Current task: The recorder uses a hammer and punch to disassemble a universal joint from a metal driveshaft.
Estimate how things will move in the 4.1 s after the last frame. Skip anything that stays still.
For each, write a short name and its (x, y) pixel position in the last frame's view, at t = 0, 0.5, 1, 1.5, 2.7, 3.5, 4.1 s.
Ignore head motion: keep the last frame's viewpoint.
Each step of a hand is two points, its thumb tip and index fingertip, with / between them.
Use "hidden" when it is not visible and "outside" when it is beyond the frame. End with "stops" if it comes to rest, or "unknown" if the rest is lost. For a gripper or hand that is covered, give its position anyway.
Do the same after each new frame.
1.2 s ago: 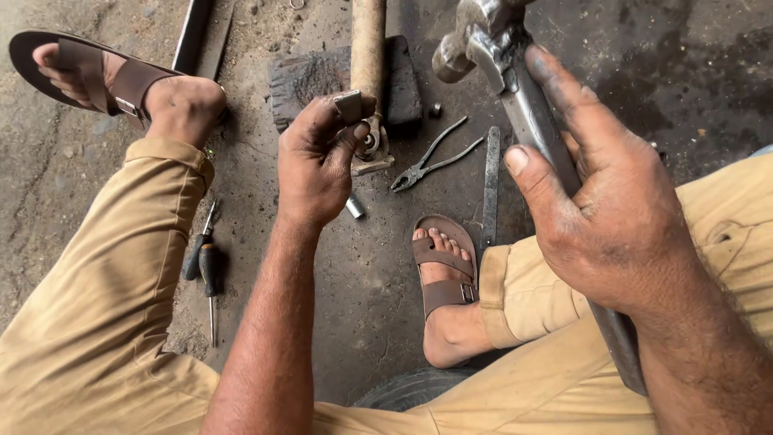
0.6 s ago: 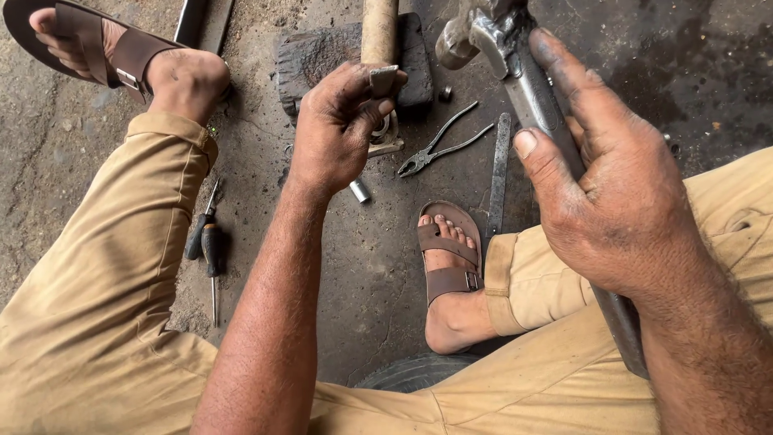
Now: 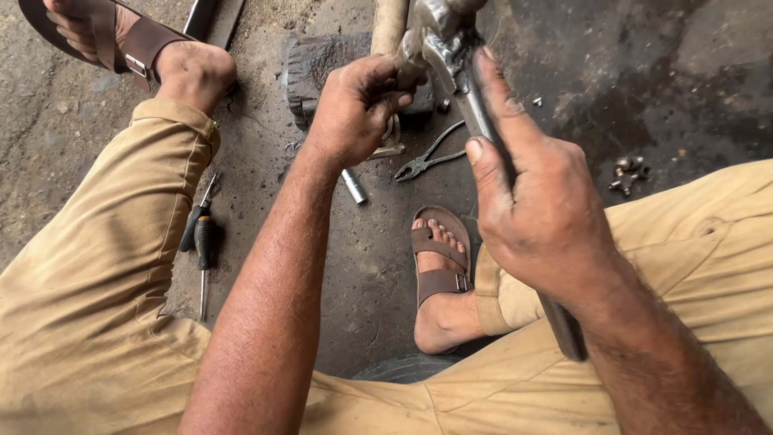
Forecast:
metal ball-peen hammer: (481, 126) (489, 136) (537, 107) (537, 107) (465, 166) (522, 112) (463, 124)
flat steel punch: (405, 80) (418, 101) (396, 73) (386, 59) (400, 67) (404, 73) (391, 72)
left hand: (409, 96)/(416, 79) (414, 114)/(426, 98) (399, 94)/(404, 77) (410, 90)/(391, 63) (403, 97)/(396, 74) (410, 95)/(397, 78) (409, 95)/(399, 76)
right hand: (479, 145)/(495, 47) (476, 159)/(488, 71) (522, 117)/(561, 34) (521, 122)/(555, 34) (463, 176)/(469, 113) (505, 127)/(531, 41) (453, 145)/(462, 51)

